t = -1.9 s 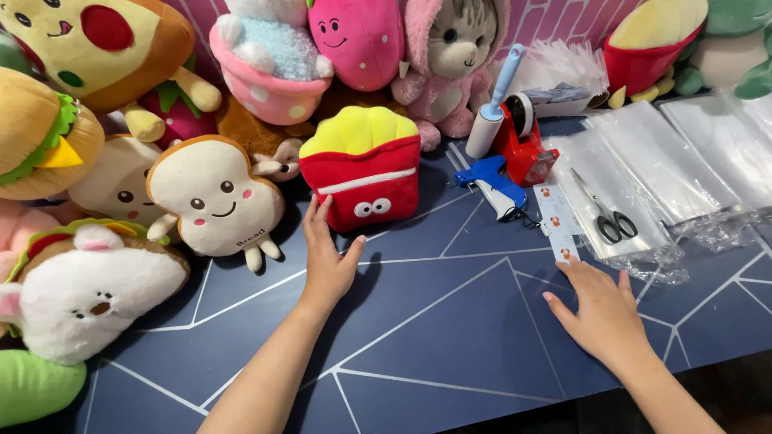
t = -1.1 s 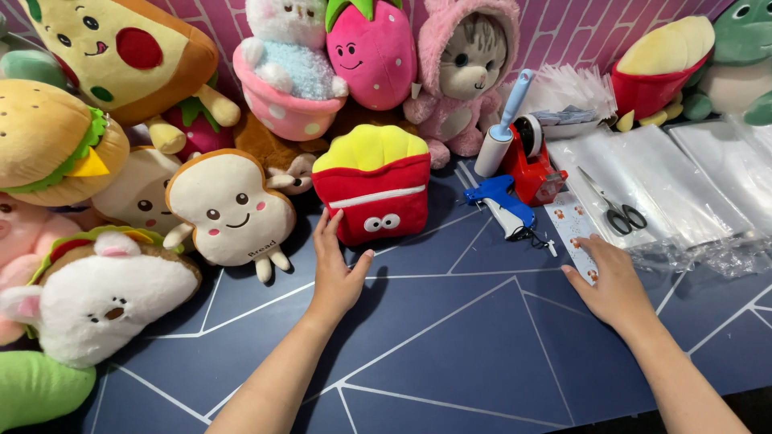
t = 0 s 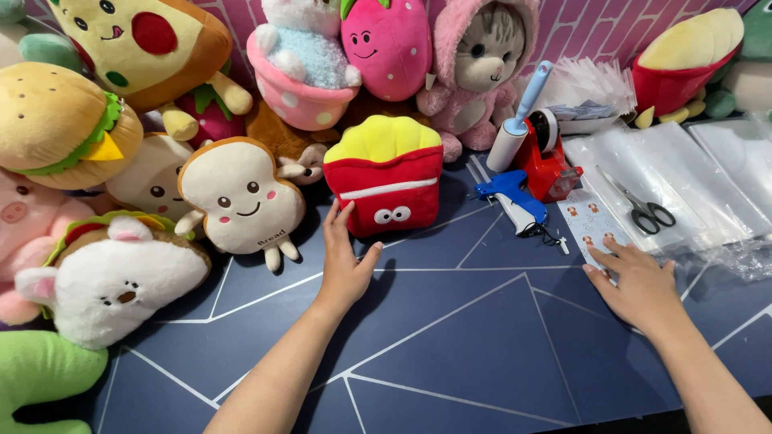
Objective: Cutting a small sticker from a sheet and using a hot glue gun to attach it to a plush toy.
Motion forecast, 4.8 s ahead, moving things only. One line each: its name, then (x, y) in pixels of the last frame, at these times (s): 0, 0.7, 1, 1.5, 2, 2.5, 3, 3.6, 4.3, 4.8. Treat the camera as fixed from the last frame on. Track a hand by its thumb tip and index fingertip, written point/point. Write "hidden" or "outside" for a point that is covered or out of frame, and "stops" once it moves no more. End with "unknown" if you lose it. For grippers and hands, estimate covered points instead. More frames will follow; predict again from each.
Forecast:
printed sticker sheet: (596, 235) (582, 255) (573, 265) (532, 298) (439, 291) (426, 290) (422, 290) (408, 295) stops
small single sticker: hidden hidden hidden (504, 356) (433, 360) (409, 359) (409, 361) (396, 366) (384, 362) (399, 363)
left hand: (378, 244)/(353, 204) (378, 243)/(352, 203) (378, 243)/(353, 203) (373, 242)/(349, 204) (404, 263)/(398, 253) (386, 271)/(384, 241) (379, 259)/(382, 241) (373, 266)/(388, 235) stops
right hand: (589, 268)/(587, 247) (557, 317)/(563, 282) (544, 331)/(543, 296) (501, 374)/(498, 332) (423, 383)/(417, 337) (406, 394)/(398, 341) (405, 395)/(397, 342) (420, 378)/(409, 335) (452, 273)/(455, 264) (500, 229)/(501, 228)

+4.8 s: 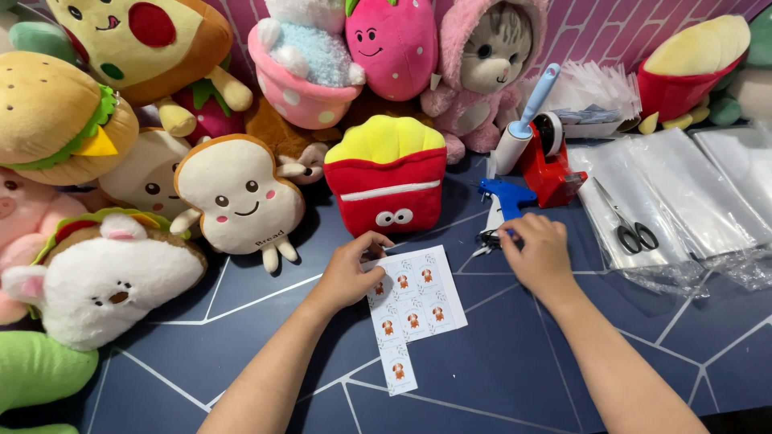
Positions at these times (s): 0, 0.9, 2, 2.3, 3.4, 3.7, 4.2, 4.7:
printed sticker sheet: (411, 298) (403, 258) (367, 209) (351, 204) (325, 209) (344, 214) (370, 225) (367, 224)
black-handled scissors: (625, 223) (624, 221) (639, 213) (674, 182) (465, 259) (441, 291) (437, 286) (436, 285)
small single sticker: (398, 371) (440, 319) (448, 224) (443, 215) (413, 202) (438, 223) (460, 243) (458, 243)
left hand: (377, 269)/(390, 245) (363, 247)/(363, 249) (361, 243)/(338, 228) (349, 242)/(325, 231) (325, 246)/(305, 234) (341, 255)/(320, 239) (359, 267)/(340, 244) (358, 266)/(339, 245)
right hand: (502, 236)/(503, 235) (634, 229)/(647, 236) (642, 221)/(651, 231) (670, 194)/(653, 201) (466, 294)/(447, 281) (438, 334)/(424, 310) stops

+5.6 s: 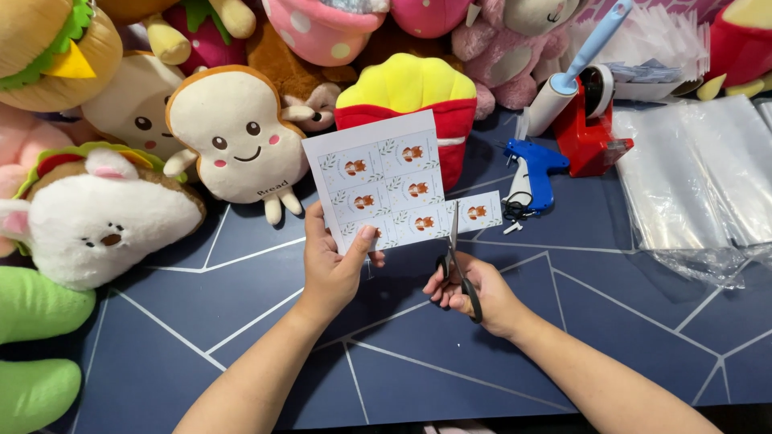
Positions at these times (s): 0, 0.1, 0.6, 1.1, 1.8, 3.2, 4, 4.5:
right hand: (448, 303)/(437, 279) (449, 302)/(438, 277) (450, 302)/(438, 278) (447, 297)/(439, 279) (440, 288)/(442, 282) (439, 289)/(442, 285) (439, 285)/(441, 283) (437, 283)/(441, 285)

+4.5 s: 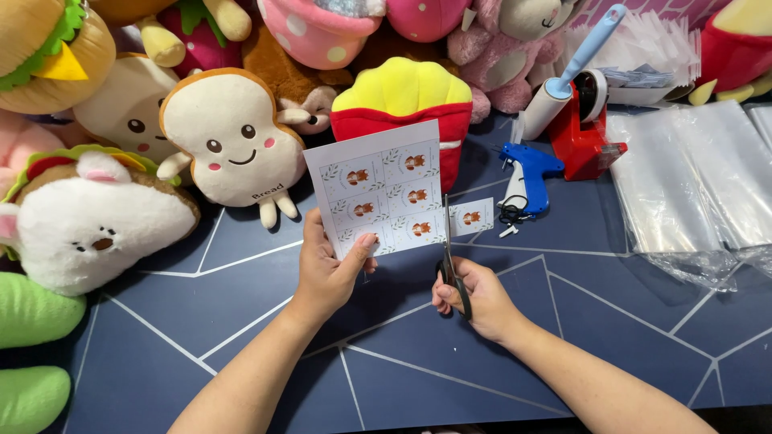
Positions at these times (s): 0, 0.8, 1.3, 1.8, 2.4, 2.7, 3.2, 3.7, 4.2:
printed sticker sheet: (378, 190) (376, 191) (378, 191) (387, 196) (390, 199) stops
left hand: (368, 235)/(349, 211) (369, 236)/(349, 213) (369, 236)/(348, 212) (375, 241)/(356, 216) (379, 241)/(364, 216) stops

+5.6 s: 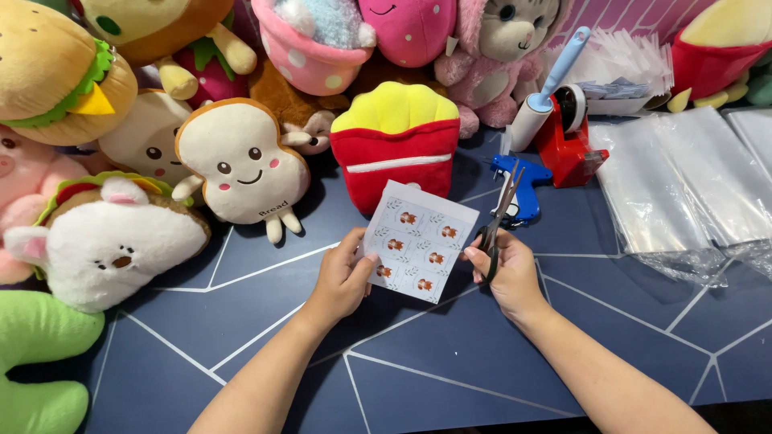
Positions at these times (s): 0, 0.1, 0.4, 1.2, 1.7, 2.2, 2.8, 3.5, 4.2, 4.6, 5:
printed sticker sheet: (415, 241) (424, 249) (426, 254) (664, 175) (652, 189) (628, 196) stops
black-handled scissors: (497, 221) (499, 224) (504, 228) (764, 224) (745, 203) (744, 184) (668, 181) (654, 189) (645, 203) stops
small single sticker: hidden hidden hidden (424, 241) (424, 241) (424, 241) (424, 241) (424, 239) (412, 260) (409, 268) (402, 270)
left hand: (374, 254)/(385, 242) (374, 253)/(390, 243) (377, 252)/(393, 243) (381, 252)/(389, 237) (384, 253)/(393, 236) (385, 255)/(392, 239) (392, 265)/(399, 258) (419, 297)/(424, 266) (408, 290)/(421, 261) (398, 282)/(409, 255) (397, 285)/(393, 259)
right hand: (466, 248)/(473, 246) (467, 248)/(476, 241) (470, 248)/(482, 239) (738, 207)/(750, 214) (707, 200)/(726, 219) (709, 194)/(708, 209) (665, 204)/(681, 205) (656, 214)/(674, 211) (709, 194)/(707, 183) (516, 207)/(520, 195) (531, 195)/(544, 190)

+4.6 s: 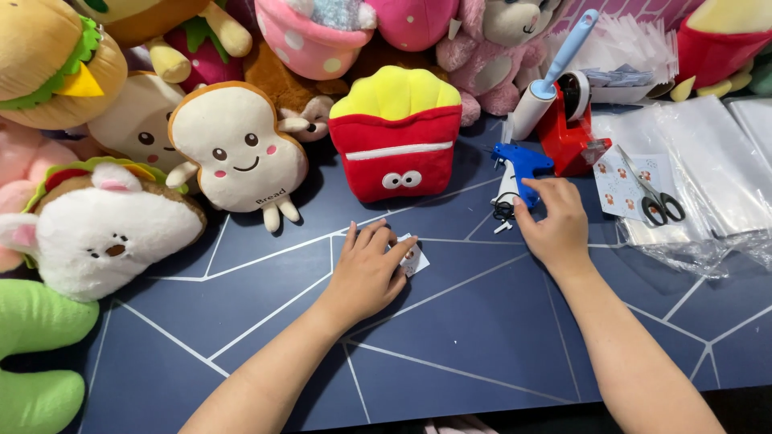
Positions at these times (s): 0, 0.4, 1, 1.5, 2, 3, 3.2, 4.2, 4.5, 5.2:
blue and white tagging gun: (521, 170) (520, 171) (513, 177) (511, 181) (554, 161) (460, 229) (458, 231) stops
small single sticker: (411, 256) (405, 258) (403, 259) (384, 261) (381, 234) (400, 231) stops
left hand: (400, 270)/(412, 243) (399, 273)/(395, 247) (402, 270)/(400, 244) (394, 263)/(389, 265) (375, 226)/(387, 228) (387, 219)/(417, 211) (386, 220)/(416, 210) (388, 223)/(417, 209) (393, 228)/(418, 212) (422, 242)/(424, 208)
right hand: (519, 195)/(524, 182) (535, 182)/(548, 177) (526, 199)/(546, 166) (505, 210)/(523, 165) (520, 190)/(611, 140) (451, 249)/(446, 234) (448, 251)/(440, 238) stops

